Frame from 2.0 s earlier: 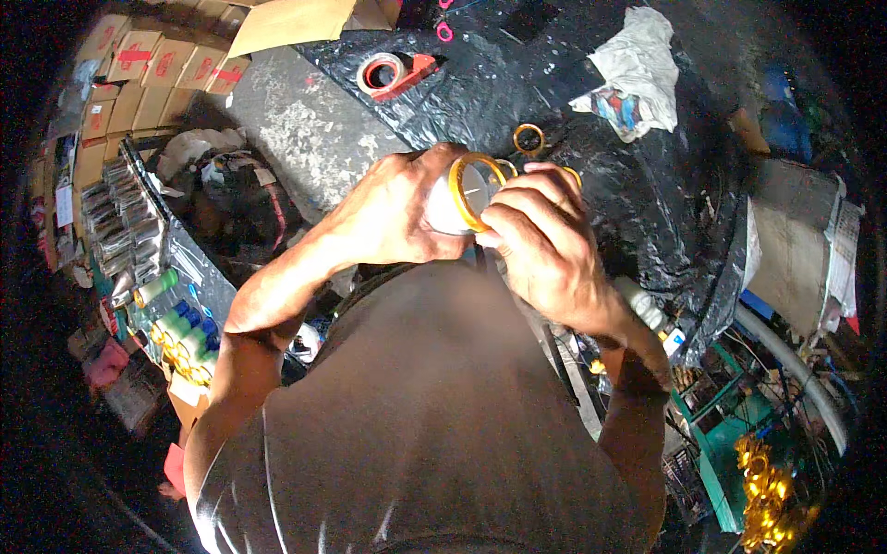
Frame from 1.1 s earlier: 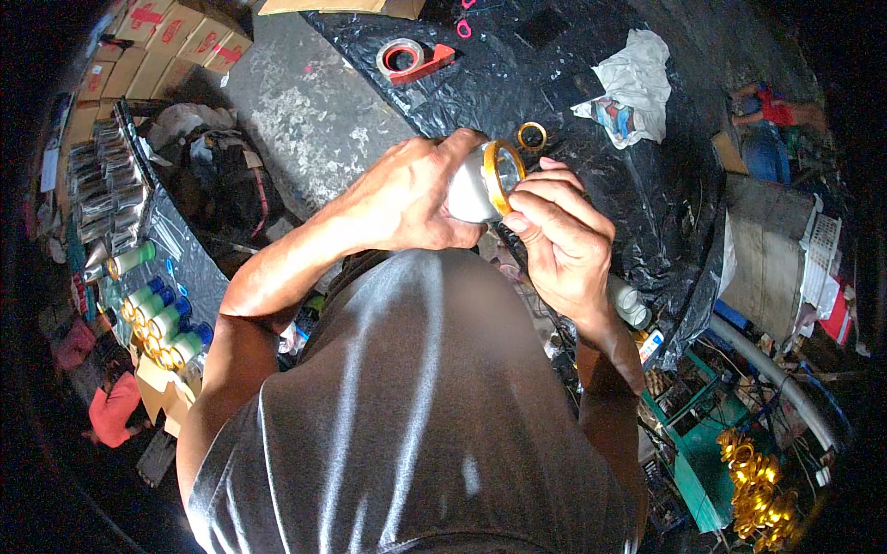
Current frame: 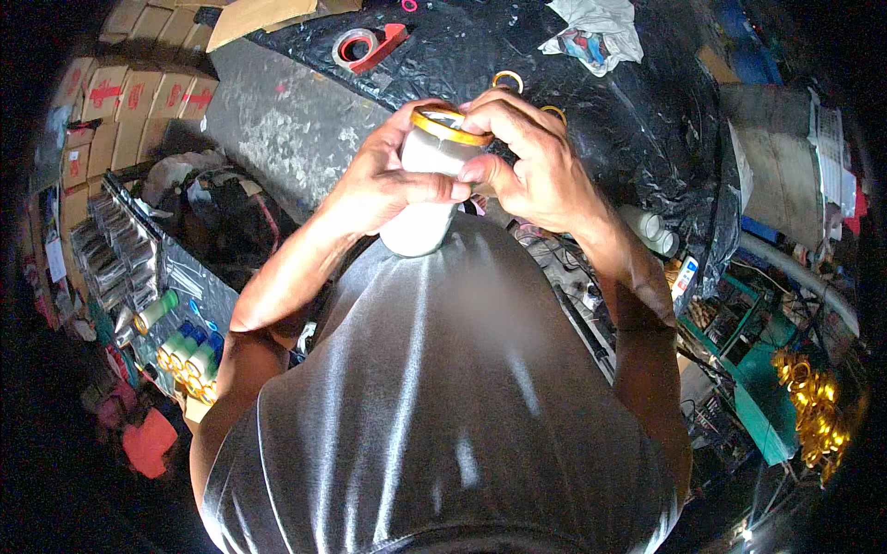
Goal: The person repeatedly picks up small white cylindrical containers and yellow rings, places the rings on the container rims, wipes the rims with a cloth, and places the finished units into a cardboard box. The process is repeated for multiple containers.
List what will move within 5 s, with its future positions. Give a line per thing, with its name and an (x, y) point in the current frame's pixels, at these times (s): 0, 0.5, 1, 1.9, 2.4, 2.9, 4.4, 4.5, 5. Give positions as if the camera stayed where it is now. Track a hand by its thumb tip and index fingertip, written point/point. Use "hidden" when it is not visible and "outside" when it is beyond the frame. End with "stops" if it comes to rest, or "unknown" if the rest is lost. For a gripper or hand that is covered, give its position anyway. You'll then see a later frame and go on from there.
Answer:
white glass candle jar: (431, 183) (403, 194) (395, 151) (373, 145) (396, 124) (407, 112) (453, 58) stops
gold ring: (450, 125) (418, 138) (406, 99) (436, 136) (444, 129) (446, 114) (574, 159) stops
white glass candle jar: hidden hidden hidden hidden hidden hidden (633, 221) (631, 216) (518, 186)
left hand: (458, 188)/(453, 110) (362, 101)/(459, 120) (405, 136)/(435, 81) (434, 165)/(426, 99) (442, 152)/(435, 99) (444, 137)/(442, 92) (452, 152)/(430, 110) (473, 191)/(472, 150) (528, 212)/(521, 165)
right hand: (462, 163)/(468, 131) (458, 177)/(445, 149) (448, 126)/(439, 103) (471, 132)/(456, 126) (457, 135)/(458, 126) (437, 126)/(451, 109) (633, 234)/(653, 216) (628, 232)/(646, 212) (562, 181)/(587, 158)

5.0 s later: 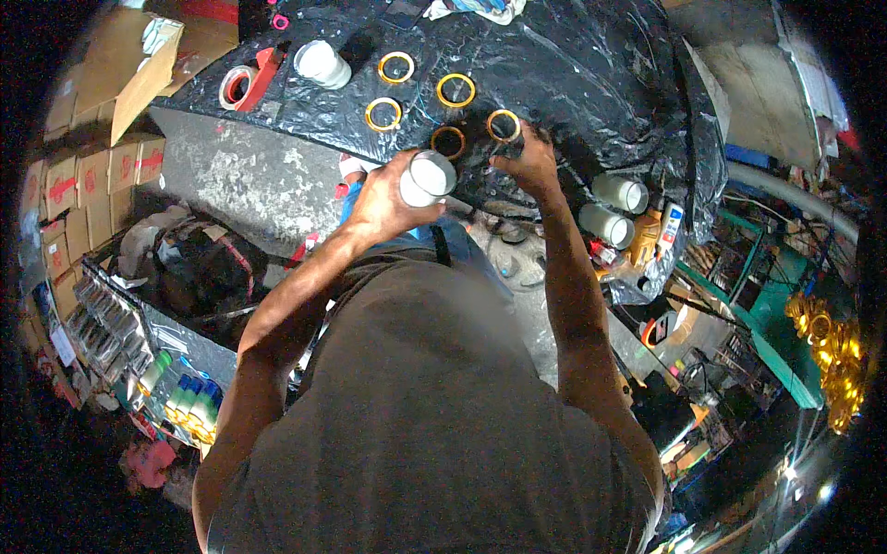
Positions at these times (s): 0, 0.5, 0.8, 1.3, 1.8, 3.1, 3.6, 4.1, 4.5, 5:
gold ring: (503, 126) (476, 180) (454, 208) (440, 213) (377, 148) hidden hidden (305, 144) (273, 148) (303, 153)
white glass candle jar: (425, 180) (423, 195) (427, 214) (423, 222) (379, 213) hidden hidden (287, 156) (276, 189) (302, 192)
white cloth rag: (478, 8) (478, 8) (478, 8) (478, 8) (478, 8) (478, 8) (478, 8) (478, 8) outside outside
left hand: (442, 207)/(425, 155) (424, 222)/(413, 161) (424, 240)/(420, 176) (422, 249)/(410, 186) (401, 190)/(383, 145) (318, 153)/(304, 109) (302, 165)/(288, 137) (305, 182)/(288, 130) (263, 164)/(262, 144) (281, 155)/(292, 144)
right hand: (491, 156)/(517, 122) (479, 211)/(473, 156) (460, 246)/(447, 178) (442, 253)/(425, 184) (392, 275)/(402, 134) (227, 111)/(254, 49) (218, 92)/(248, 84) (271, 177)/(285, 130) (446, 18)/(451, 8) (520, 55)/(522, 42)

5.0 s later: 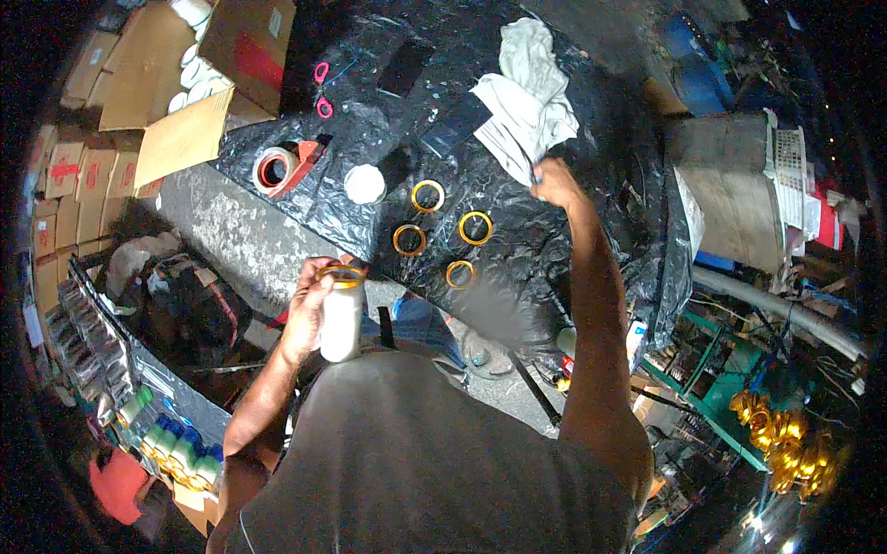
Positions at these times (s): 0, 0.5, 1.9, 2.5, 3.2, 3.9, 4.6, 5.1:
gold ring: (341, 276) (447, 237) (519, 204) (514, 217) (513, 190) (512, 198) (517, 199) (519, 198)
white glass candle jar: (341, 316) (432, 255) (506, 202) (502, 215) (508, 192) (508, 199) (514, 201) (517, 200)
white cloth rag: (527, 102) (527, 122) (513, 134) (517, 140) (511, 140) (513, 144) (514, 146) (517, 151)
left hand: (325, 279)/(331, 264) (444, 253)/(436, 217) (511, 225)/(529, 158) (506, 239)/(515, 189) (516, 216)/(508, 172) (509, 209)/(501, 178) (513, 207)/(511, 176) (515, 208)/(511, 177)
right hand: (530, 190)/(533, 175) (520, 142)/(522, 139) (510, 195)/(520, 199) (517, 204)/(520, 200) (518, 191)/(526, 203) (529, 202)/(527, 205) (526, 183)/(525, 179) (536, 199)/(533, 204)

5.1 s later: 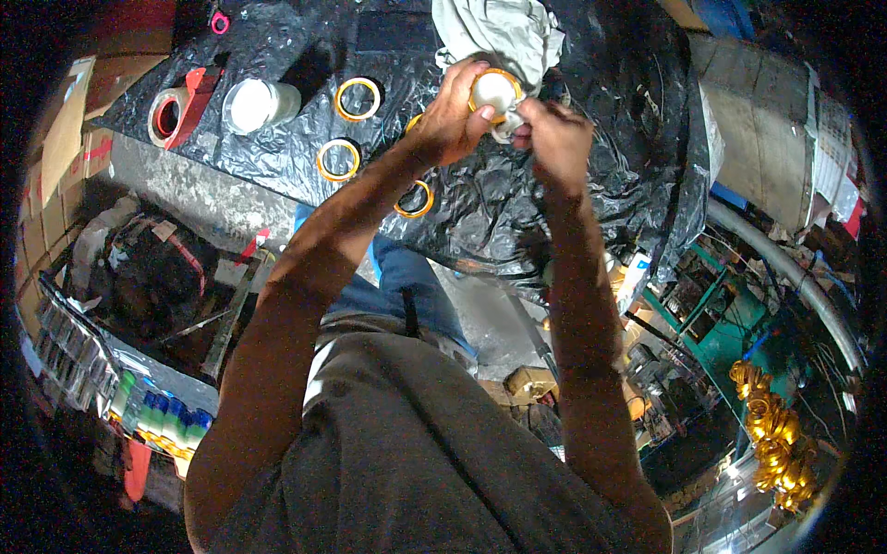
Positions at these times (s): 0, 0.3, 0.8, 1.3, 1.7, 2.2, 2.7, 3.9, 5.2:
left hand: (489, 108)/(483, 65) (487, 108)/(483, 66) (495, 113)/(485, 59) (509, 121)/(487, 63) (510, 121)/(496, 65) (513, 118)/(494, 62) (514, 124)/(498, 66) (518, 133)/(490, 73) (511, 127)/(508, 59)
right hand: (520, 97)/(515, 104) (520, 86)/(517, 95) (527, 70)/(521, 70) (514, 108)/(515, 110) (516, 75)/(517, 69) (529, 107)/(522, 108) (513, 71)/(513, 63) (534, 101)/(527, 104) (525, 103)/(525, 101)

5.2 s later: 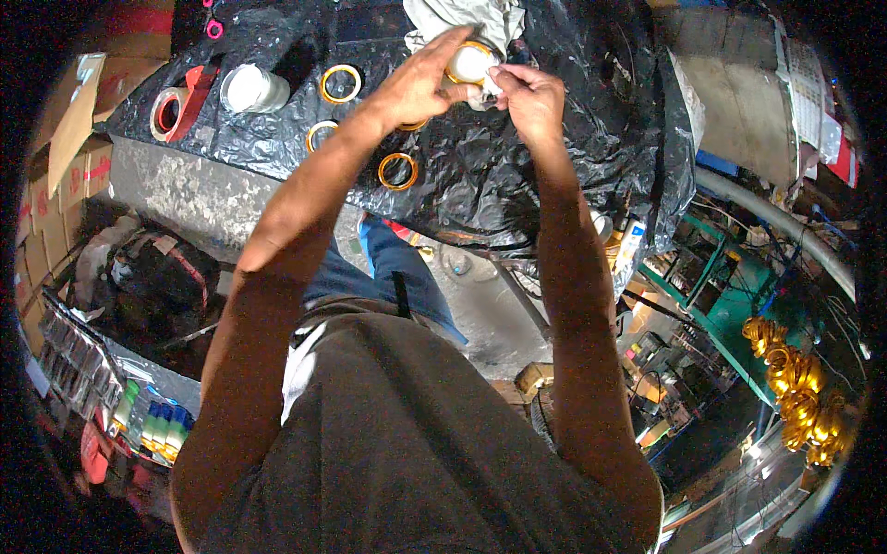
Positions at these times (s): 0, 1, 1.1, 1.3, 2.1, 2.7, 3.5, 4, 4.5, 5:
gold ring: (471, 62) (476, 70) (477, 68) (477, 67) (369, 243) (119, 298) hidden hidden hidden hidden
white glass candle jar: (468, 66) (472, 73) (473, 71) (473, 70) (391, 252) (147, 284) hidden hidden hidden hidden
left hand: (481, 90)/(471, 30) (480, 98)/(467, 44) (482, 99)/(468, 45) (477, 96)/(463, 40) (293, 265)/(318, 200) (77, 317)/(85, 246) unknown
right hand: (493, 69)/(494, 70) (506, 39)/(503, 32) (518, 39)/(516, 32) (504, 107)/(518, 80) (382, 277)/(406, 196) (205, 287)/(160, 226) unknown

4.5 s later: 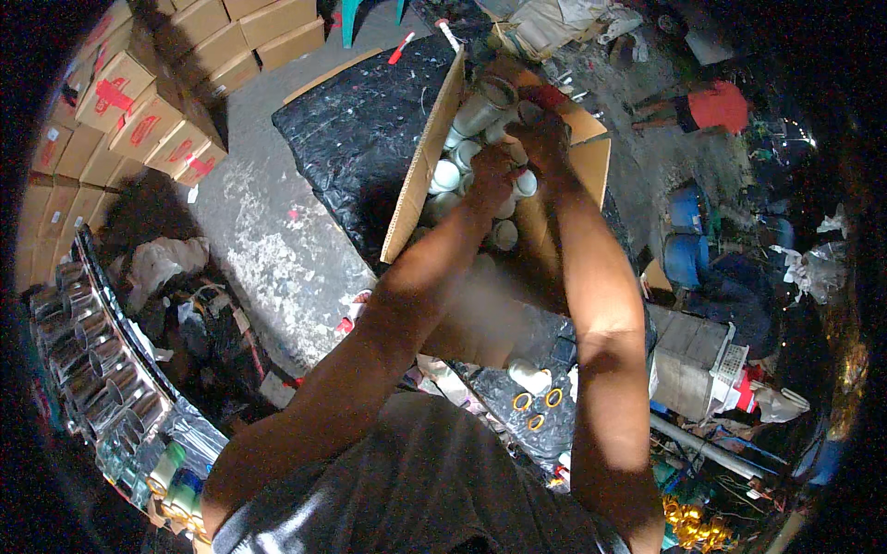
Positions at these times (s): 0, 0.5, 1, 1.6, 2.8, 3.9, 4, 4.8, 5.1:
white glass candle jar: (592, 441) (592, 441) (592, 441) (585, 432) (512, 471) (534, 485) (531, 483) (536, 476) (528, 459)
gold ring: (521, 402) (521, 402) (521, 402) (521, 402) (520, 385) (546, 483) (543, 482) (553, 473) (544, 462)
left hand: (510, 156)/(514, 150) (506, 171)/(507, 163) (321, 326)/(370, 156) (582, 524)/(591, 516) (509, 462)/(502, 438) (534, 488)/(526, 458) (531, 485)/(524, 454) (537, 473)/(536, 442) (521, 471)/(523, 432)
right hand: (499, 135)/(521, 105) (487, 143)/(492, 127) (436, 373)/(442, 357) (585, 431)/(605, 429) (509, 389)/(528, 369) (538, 490)/(535, 465) (535, 488)/(533, 464) (541, 483)/(545, 450) (537, 468)/(537, 442)

